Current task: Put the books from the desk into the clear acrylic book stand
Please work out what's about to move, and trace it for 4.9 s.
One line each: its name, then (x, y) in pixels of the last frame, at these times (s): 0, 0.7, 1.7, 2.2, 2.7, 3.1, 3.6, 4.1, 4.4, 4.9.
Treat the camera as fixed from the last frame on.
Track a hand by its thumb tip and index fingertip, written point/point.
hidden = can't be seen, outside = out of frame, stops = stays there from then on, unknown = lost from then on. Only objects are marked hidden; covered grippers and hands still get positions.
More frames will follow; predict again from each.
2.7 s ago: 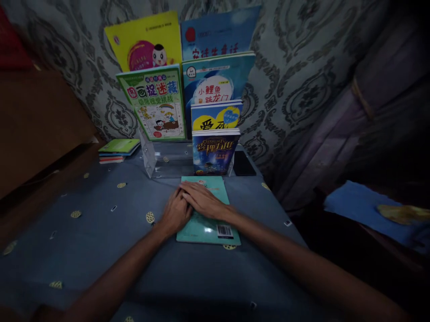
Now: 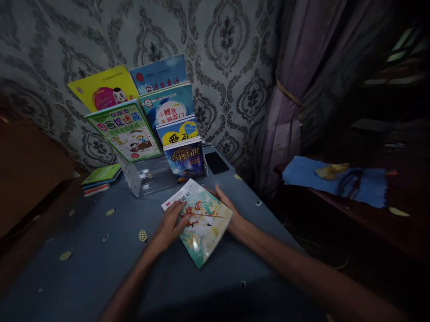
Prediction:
teal and white illustrated book (西游记): (198, 221) (198, 227) (197, 222) (196, 218) (195, 216) (195, 216) (194, 216) (193, 211) stops
left hand: (188, 216)/(186, 203) (178, 205)/(183, 196) (176, 198)/(181, 192) (173, 196)/(177, 191) (172, 197)/(177, 192) (172, 197)/(177, 192) (185, 203)/(190, 196) (215, 245)/(225, 237) (214, 244)/(226, 237) (215, 246)/(221, 237)
right hand: (203, 187)/(193, 195) (212, 213)/(206, 206) (201, 193)/(195, 187) (198, 189)/(193, 186) (200, 190)/(195, 185) (200, 190)/(196, 184) (199, 190)/(195, 184) (200, 190)/(194, 184) (200, 190)/(196, 185) (212, 215)/(202, 209)

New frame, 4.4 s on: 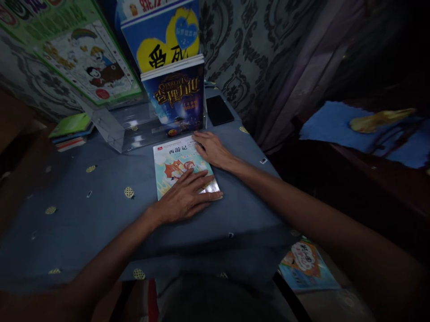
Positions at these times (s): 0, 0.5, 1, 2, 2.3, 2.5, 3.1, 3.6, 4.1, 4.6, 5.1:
left hand: (207, 202)/(220, 196) (207, 205)/(215, 196) (209, 205)/(208, 199) (209, 204)/(207, 198) (209, 204)/(209, 197) (210, 204)/(213, 195) (204, 171)/(205, 155) (199, 151)/(199, 140) (199, 151)/(200, 140) (199, 151)/(199, 141) (165, 155)/(169, 146)
right hand: (195, 145)/(190, 138) (207, 173)/(196, 166) (221, 203)/(209, 191) (219, 197)/(210, 195) (222, 199)/(211, 195) (225, 201)/(213, 196) (226, 201)/(214, 196) (226, 201)/(213, 197) (208, 155)/(197, 144) (199, 141)/(192, 134) (195, 147)/(193, 136)

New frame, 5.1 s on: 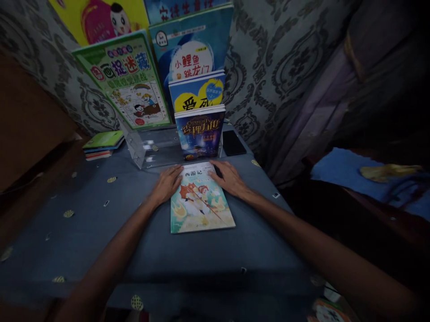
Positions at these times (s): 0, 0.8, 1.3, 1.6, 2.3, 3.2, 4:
left hand: (181, 176)/(185, 168) (180, 176)/(184, 169) (180, 176)/(184, 168) (180, 176)/(184, 169) (179, 177)/(183, 169) (176, 176)/(177, 165) (176, 173)/(176, 170)
right hand: (209, 172)/(208, 163) (209, 174)/(206, 165) (209, 174)/(205, 165) (209, 178)/(206, 167) (219, 218)/(214, 194) (205, 180)/(205, 167) (205, 180)/(204, 166)

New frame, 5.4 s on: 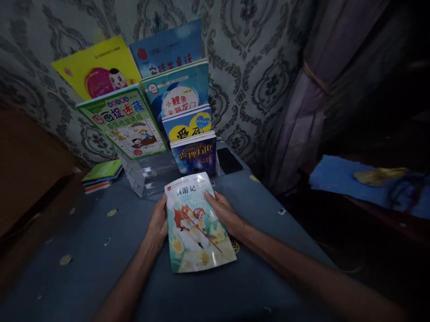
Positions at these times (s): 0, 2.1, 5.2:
teal and white illustrated book (西游记): (197, 223) (169, 232) (136, 125)
left hand: (172, 193)/(179, 191) (125, 229)/(137, 219) (95, 122)/(110, 134)
right hand: (201, 191)/(198, 193) (189, 246)/(177, 230) unknown

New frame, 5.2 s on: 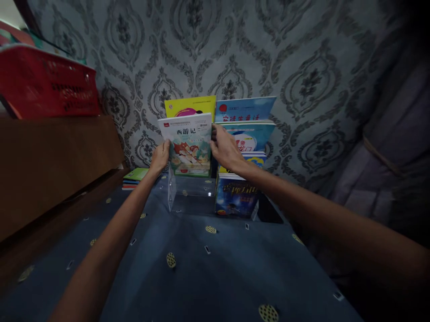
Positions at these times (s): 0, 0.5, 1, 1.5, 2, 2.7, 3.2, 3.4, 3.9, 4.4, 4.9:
left hand: (169, 139)/(172, 149) (172, 148)/(167, 138) (171, 147)/(173, 143) (171, 146)/(173, 144) (170, 147)/(173, 146) (171, 152)/(173, 145) unknown

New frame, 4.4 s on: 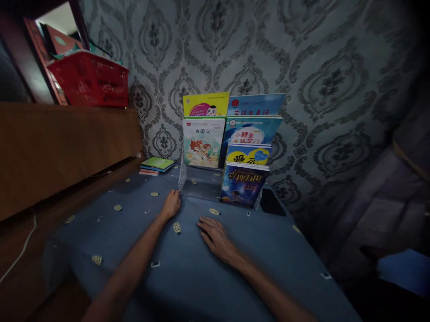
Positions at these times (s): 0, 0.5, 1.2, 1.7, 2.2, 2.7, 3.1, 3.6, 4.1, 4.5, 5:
small lime green booklet: (157, 163) (157, 163) (157, 163) (157, 163) (160, 159) (161, 160) (157, 162) (151, 171) (147, 185) (147, 191) (147, 195)
left hand: (178, 199)/(182, 195) (179, 200)/(183, 198) (178, 198)/(181, 196) (165, 182)/(168, 180) (169, 168)/(166, 166) (164, 169)/(161, 169) (152, 173)/(155, 170) (141, 186)/(148, 181) (129, 200)/(141, 196) (134, 201)/(139, 196) (147, 187)/(144, 184)
right hand: (203, 233)/(195, 224) (202, 233)/(195, 225) (204, 234)/(196, 225) (205, 236)/(197, 225) (206, 238)/(198, 227) (207, 238)/(198, 227) (206, 235)/(198, 226) (205, 235)/(197, 226) (204, 235)/(197, 226) (204, 235)/(197, 227) (218, 233)/(213, 223)

